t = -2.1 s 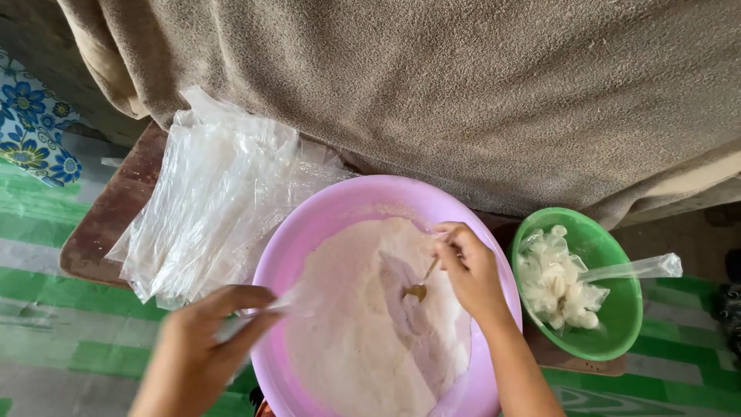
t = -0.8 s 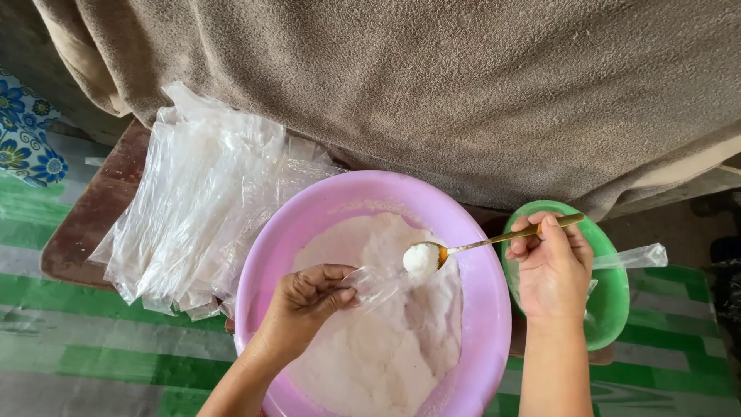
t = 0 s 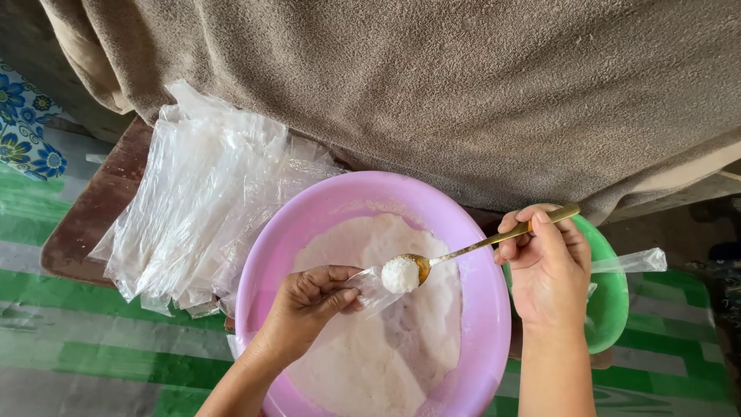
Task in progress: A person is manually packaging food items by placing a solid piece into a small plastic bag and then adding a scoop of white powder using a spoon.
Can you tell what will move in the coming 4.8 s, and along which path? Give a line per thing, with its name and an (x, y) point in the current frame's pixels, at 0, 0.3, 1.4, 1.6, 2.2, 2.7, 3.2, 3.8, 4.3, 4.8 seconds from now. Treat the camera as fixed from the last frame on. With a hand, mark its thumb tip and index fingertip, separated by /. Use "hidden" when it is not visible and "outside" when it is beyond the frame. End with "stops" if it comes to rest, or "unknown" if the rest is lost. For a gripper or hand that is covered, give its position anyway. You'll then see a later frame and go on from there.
gold long-handled spoon: (486, 242) (477, 244) (537, 310) (511, 246) (490, 233) (494, 241) (540, 290) (462, 270) (477, 282) (477, 282)
small clear plastic bag: (361, 294) (365, 294) (384, 290) (363, 305) (370, 288) (381, 297) (389, 290) (387, 273) (386, 272) (431, 288)
left hand: (355, 293)/(363, 273) (355, 292)/(367, 271) (389, 287)/(399, 259) (345, 299)/(353, 259) (358, 292)/(370, 262) (370, 292)/(382, 254) (370, 288)/(379, 248) (368, 284)/(374, 250) (368, 281)/(374, 249) (372, 292)/(381, 263)
right hand: (538, 214)/(521, 221) (526, 221)/(508, 226) (602, 297)/(576, 305) (559, 223)/(530, 231) (533, 205)/(522, 211) (541, 205)/(524, 212) (599, 273)/(572, 269) (482, 247)/(467, 257) (405, 296)/(405, 280) (482, 283)/(481, 287)

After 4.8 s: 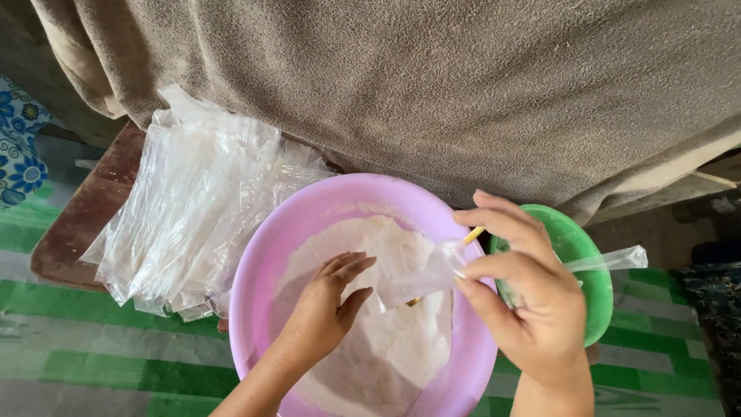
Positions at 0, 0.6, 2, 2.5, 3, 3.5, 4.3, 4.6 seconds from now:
small clear plastic bag: (419, 278) (420, 276) (390, 308) (386, 278) (414, 238) (411, 236) (412, 246) (520, 254)
left hand: (364, 289)/(373, 261) (391, 306)/(383, 319) (352, 273)/(355, 273) (388, 288)/(396, 289) (386, 243)/(398, 235) (391, 243)/(398, 234) (419, 259)/(412, 279) (415, 287)/(409, 263)
right hand: (466, 272)/(466, 276) (466, 251)/(465, 251) (420, 331)/(406, 321) (417, 260)/(404, 273) (437, 214)/(429, 213) (393, 258)/(399, 253) (417, 258)/(416, 263) (532, 267)/(538, 259)

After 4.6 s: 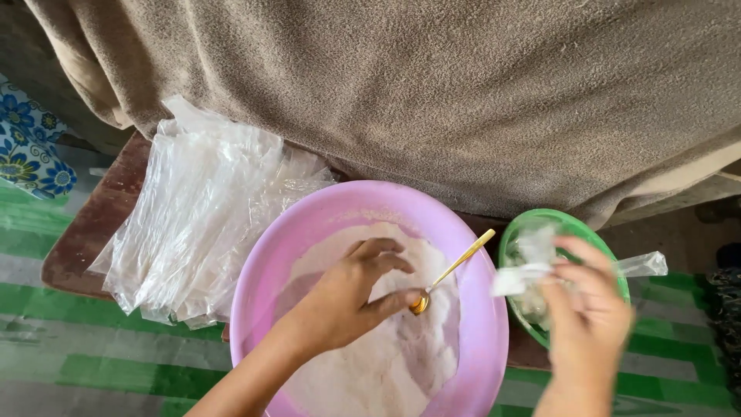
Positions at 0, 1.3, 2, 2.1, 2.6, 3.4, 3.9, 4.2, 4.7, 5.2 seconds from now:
gold long-handled spoon: (452, 269) (444, 267) (445, 271) (445, 271) (445, 270) (428, 278) (478, 288) (481, 291) (551, 278) (544, 275)
small clear plastic bag: hidden hidden (140, 180) (150, 178) (352, 264) (371, 250) (380, 299) (378, 311) (385, 311) (384, 327)
left hand: (416, 299)/(411, 273) (240, 185)/(237, 184) (94, 159)/(100, 164) (124, 171)/(99, 159) (330, 287)/(322, 304) (378, 260)/(364, 255) (373, 300)/(380, 298) (378, 306)/(371, 309) (378, 312)/(390, 305) (376, 317)/(391, 316)
right hand: (540, 277)/(546, 270) (467, 240)/(494, 210) (468, 243)/(479, 217) (469, 243)/(467, 230) (465, 241)/(465, 240) (455, 252)/(447, 246) (531, 267)/(524, 263) (535, 270)/(528, 267) (636, 262)/(632, 255) (631, 254)/(629, 245)

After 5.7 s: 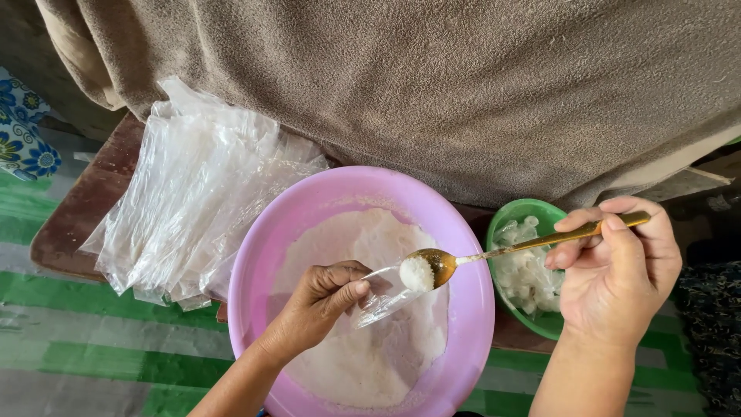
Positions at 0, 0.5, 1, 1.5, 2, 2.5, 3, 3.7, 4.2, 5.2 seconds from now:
gold long-handled spoon: (523, 246) (533, 280) (411, 255) (523, 225) (519, 233) (516, 230) (512, 232) (518, 239) (509, 238) (447, 244)
small clear plastic bag: (380, 297) (372, 290) (348, 281) (378, 294) (373, 296) (374, 298) (373, 299) (372, 296) (371, 299) (355, 280)
left hand: (369, 283)/(364, 311) (365, 283)/(389, 277) (329, 279)/(356, 274) (359, 292)/(369, 288) (364, 301)/(361, 276) (363, 303)/(363, 279) (363, 304)/(364, 279) (361, 302)/(359, 278) (362, 300)/(360, 283) (334, 265)/(340, 270)
right hand: (607, 222)/(605, 212) (740, 353)/(618, 328) (438, 235)/(433, 232) (604, 203)/(598, 202) (603, 200)/(597, 195) (600, 195)/(592, 191) (595, 196)/(588, 192) (604, 202)/(596, 198) (591, 198)/(581, 194) (473, 227)/(465, 224)

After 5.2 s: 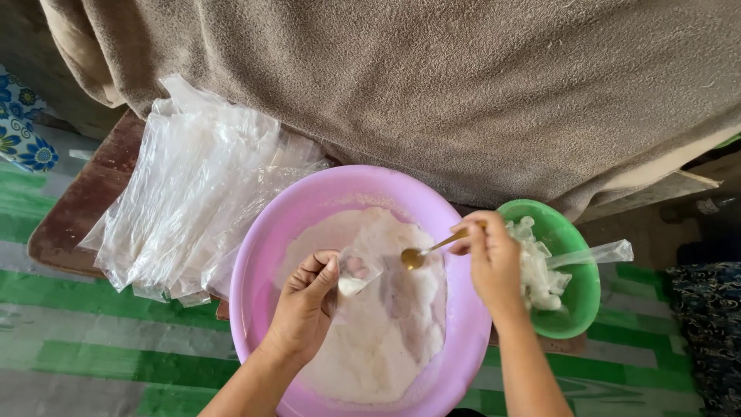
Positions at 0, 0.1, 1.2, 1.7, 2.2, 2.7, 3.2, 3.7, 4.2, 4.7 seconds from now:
small clear plastic bag: (357, 276) (357, 277) (439, 272) (432, 278) (398, 300) (395, 283) (392, 273) (417, 301) (530, 249) hidden
left hand: (336, 261)/(342, 266) (338, 264)/(344, 267) (388, 294)/(394, 314) (382, 310)/(369, 316) (397, 287)/(400, 291) (380, 271)/(379, 267) (386, 287)/(393, 292) (416, 322)/(416, 335) (369, 311)/(363, 285) (204, 156)/(203, 143)
right hand: (472, 225)/(464, 222) (463, 233)/(459, 228) (525, 227)/(517, 229) (511, 238)/(511, 236) (421, 301)/(406, 273) (418, 286)/(425, 272) (401, 294)/(398, 296) (411, 301)/(411, 303) (522, 256)/(540, 235) (452, 235)/(444, 235)

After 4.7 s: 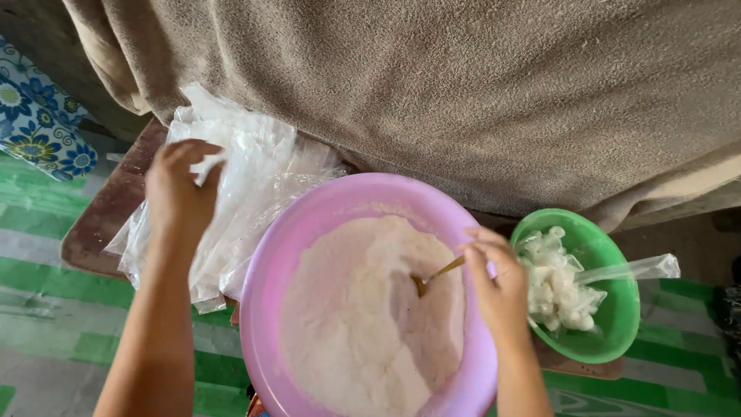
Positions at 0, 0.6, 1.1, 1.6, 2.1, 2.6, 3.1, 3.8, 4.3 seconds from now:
gold long-handled spoon: (450, 266) (445, 279) (444, 281) (452, 278) (463, 277) (456, 283) (525, 269) (523, 276) (523, 289)
small clear plastic bag: hidden hidden (169, 151) (163, 150) (163, 147) (272, 212) (322, 298) (301, 300) (300, 303)
left hand: (219, 164)/(218, 151) (207, 161)/(205, 162) (177, 155)/(155, 150) (161, 138)/(162, 133) (173, 129)/(170, 127) (259, 202)/(267, 196) (355, 271)/(364, 268) (377, 274)/(375, 276) (377, 273)/(378, 277)
right hand: (470, 249)/(461, 248) (453, 274)/(440, 273) (453, 276)/(440, 273) (471, 271)/(453, 279) (490, 267)/(471, 272) (499, 263)/(481, 271) (615, 256)/(596, 254) (611, 255)/(582, 259) (613, 265)/(579, 264)

